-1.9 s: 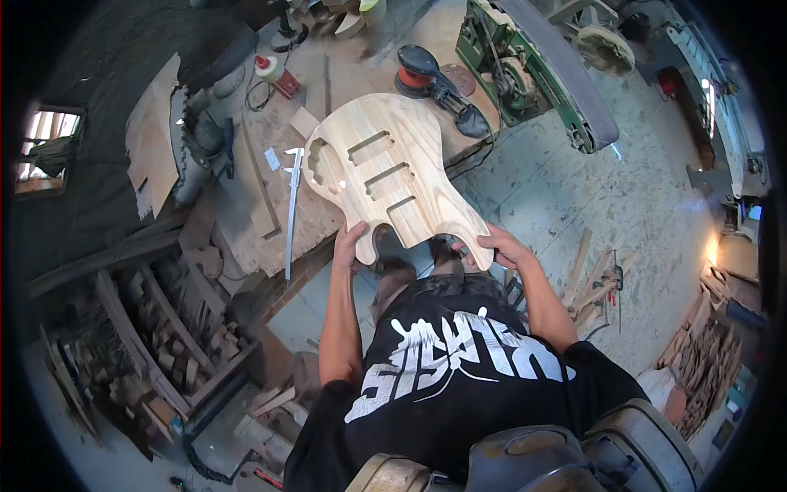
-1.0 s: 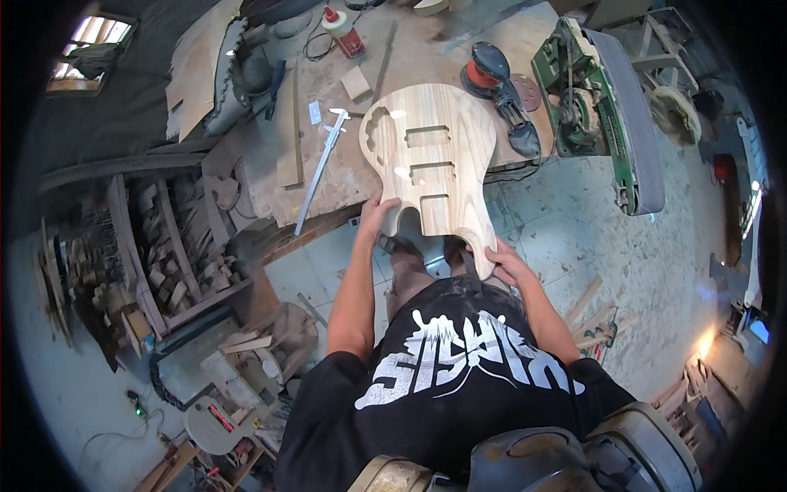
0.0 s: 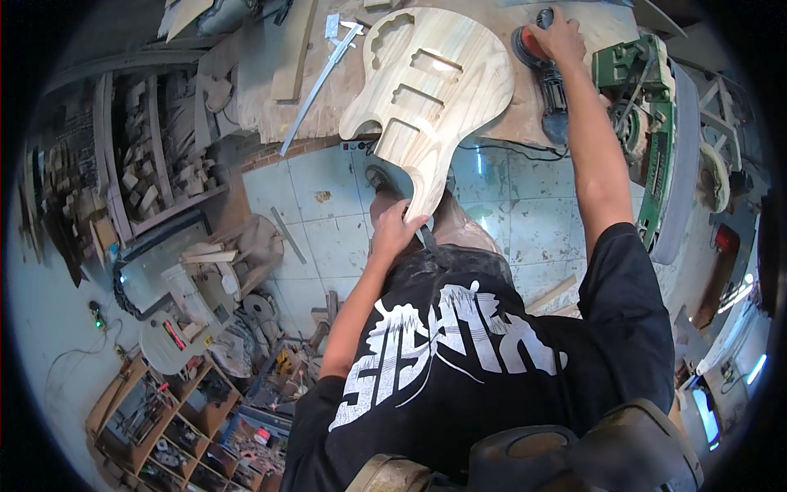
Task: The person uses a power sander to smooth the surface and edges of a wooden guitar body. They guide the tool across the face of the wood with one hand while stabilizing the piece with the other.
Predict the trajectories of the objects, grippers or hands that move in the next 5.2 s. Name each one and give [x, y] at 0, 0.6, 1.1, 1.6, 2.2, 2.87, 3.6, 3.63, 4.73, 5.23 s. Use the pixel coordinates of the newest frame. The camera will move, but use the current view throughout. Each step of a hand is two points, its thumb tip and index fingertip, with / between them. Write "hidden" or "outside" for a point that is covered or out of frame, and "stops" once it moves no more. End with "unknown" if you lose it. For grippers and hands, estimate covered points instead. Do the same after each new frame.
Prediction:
orange and black orbital sander: [539, 43] [539, 183] [422, 264] [418, 234] [424, 203] [444, 170] [482, 145] [487, 143] [467, 133] [455, 144]
left hand: [425, 218]/[409, 200] [365, 186]/[364, 184] [372, 106]/[354, 83] [401, 112]/[375, 68] unknown
right hand: [529, 25]/[554, 11] [538, 160]/[564, 140] [463, 242]/[487, 215] [451, 230]/[477, 209] [455, 197]/[479, 171] [467, 165]/[491, 141] [490, 149]/[517, 129] [497, 145]/[523, 126] [488, 146]/[500, 119] [476, 150]/[486, 124]

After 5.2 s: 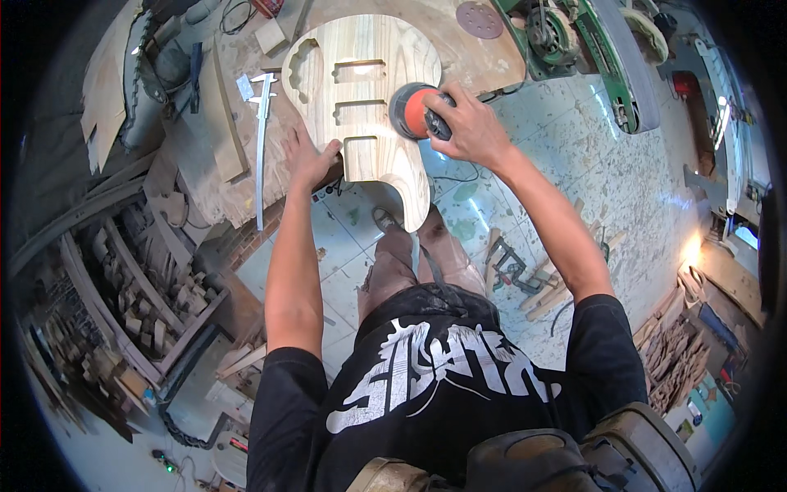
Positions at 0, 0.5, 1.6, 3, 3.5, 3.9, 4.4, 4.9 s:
orange and black orbital sander: [422, 112] [431, 121] [445, 201] [436, 206] [468, 200] [442, 203] [441, 209] [436, 202]
right hand: [434, 128]/[431, 97] [444, 144]/[437, 113] [457, 229]/[450, 204] [444, 229]/[443, 203] [476, 211]/[487, 178] [450, 221]/[453, 187] [447, 227]/[448, 190] [443, 218]/[445, 183]

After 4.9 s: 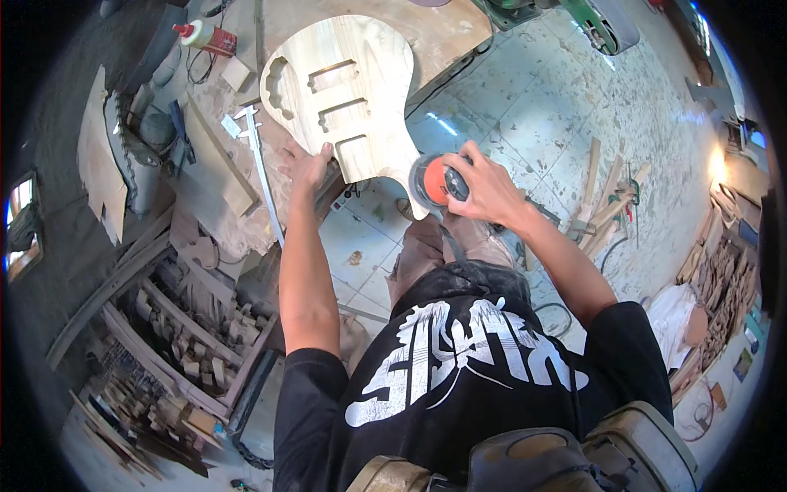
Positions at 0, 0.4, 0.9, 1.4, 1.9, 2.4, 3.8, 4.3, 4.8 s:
orange and black orbital sander: [439, 181] [436, 176] [424, 170] [491, 190] [513, 188] [503, 166] [486, 130] [492, 140] [490, 140]
right hand: [450, 194]/[441, 159] [449, 185]/[441, 151] [439, 186]/[430, 152] [495, 205]/[497, 176] [517, 201]/[529, 168] [513, 178]/[519, 144] [498, 142]/[502, 109] [501, 151]/[508, 120] [499, 154]/[507, 122]

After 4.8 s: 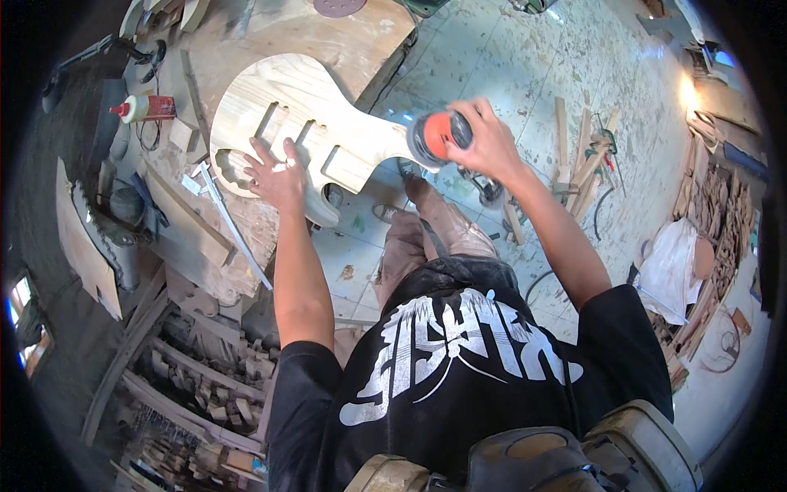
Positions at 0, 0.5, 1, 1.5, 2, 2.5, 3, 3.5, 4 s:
orange and black orbital sander: [440, 135] [437, 136] [477, 184] [459, 152] [381, 121] [352, 74] [411, 127] [363, 108] [337, 69]
right hand: [453, 147]/[454, 112] [449, 147]/[448, 113] [484, 196]/[483, 164] [471, 161]/[461, 128] [398, 128]/[381, 94] [365, 79]/[354, 47] [431, 134]/[406, 101] [379, 116]/[361, 84] [351, 73]/[338, 40]

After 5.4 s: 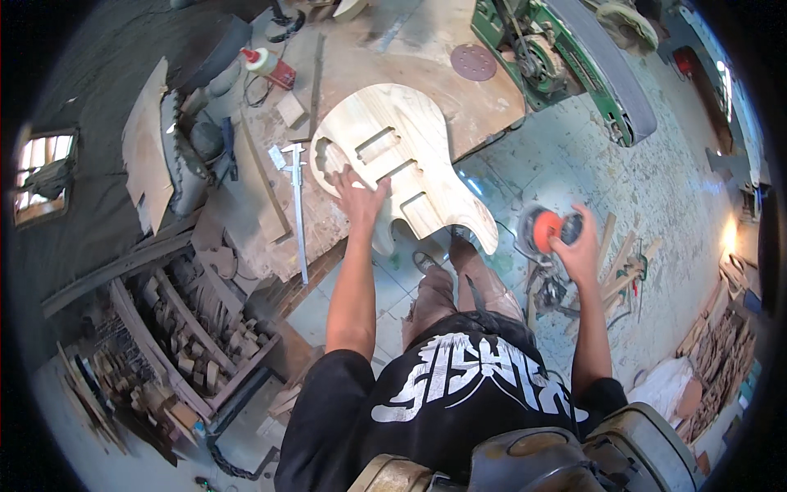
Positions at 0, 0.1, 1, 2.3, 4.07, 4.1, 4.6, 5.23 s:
pale wooden guitar body: [391, 162] [394, 159] [403, 175] stops
orange and black orbital sander: [550, 231] [562, 245] [505, 223] [481, 117] [490, 181] [493, 170] [494, 182] [504, 155]
left hand: [391, 182]/[353, 165] [388, 181]/[354, 162] [367, 154]/[348, 130] [369, 144]/[346, 132] stops
right hand: [556, 238]/[574, 206] [567, 251]/[586, 222] [513, 242]/[522, 206] [485, 129]/[485, 95] [499, 199]/[503, 171] [503, 187]/[508, 158] [504, 200]/[507, 170] [514, 173]/[520, 143]

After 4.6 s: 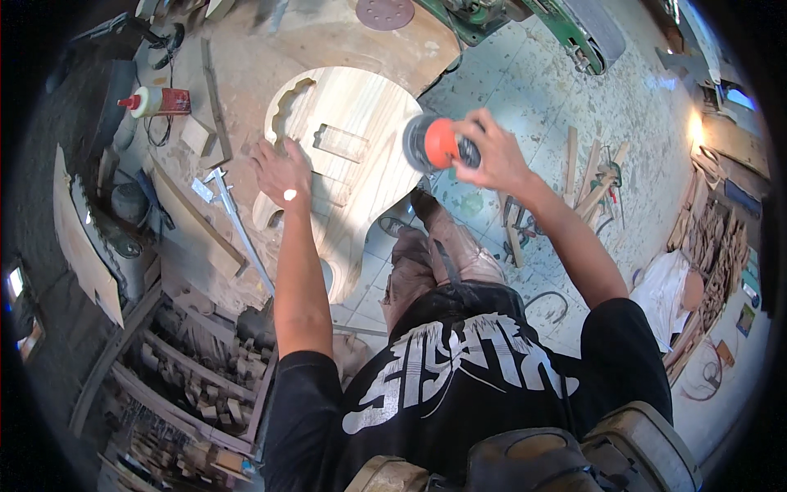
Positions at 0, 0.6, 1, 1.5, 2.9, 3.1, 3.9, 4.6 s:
orange and black orbital sander: [441, 143] [444, 107] [444, 129] [450, 116] [437, 119] [432, 134] [430, 150] [397, 166]
right hand: [458, 159]/[453, 125] [461, 125]/[459, 90] [462, 148]/[457, 113] [465, 136]/[463, 101] [452, 138]/[448, 106] [450, 151]/[444, 119] [448, 170]/[440, 139] [417, 184]/[389, 156]

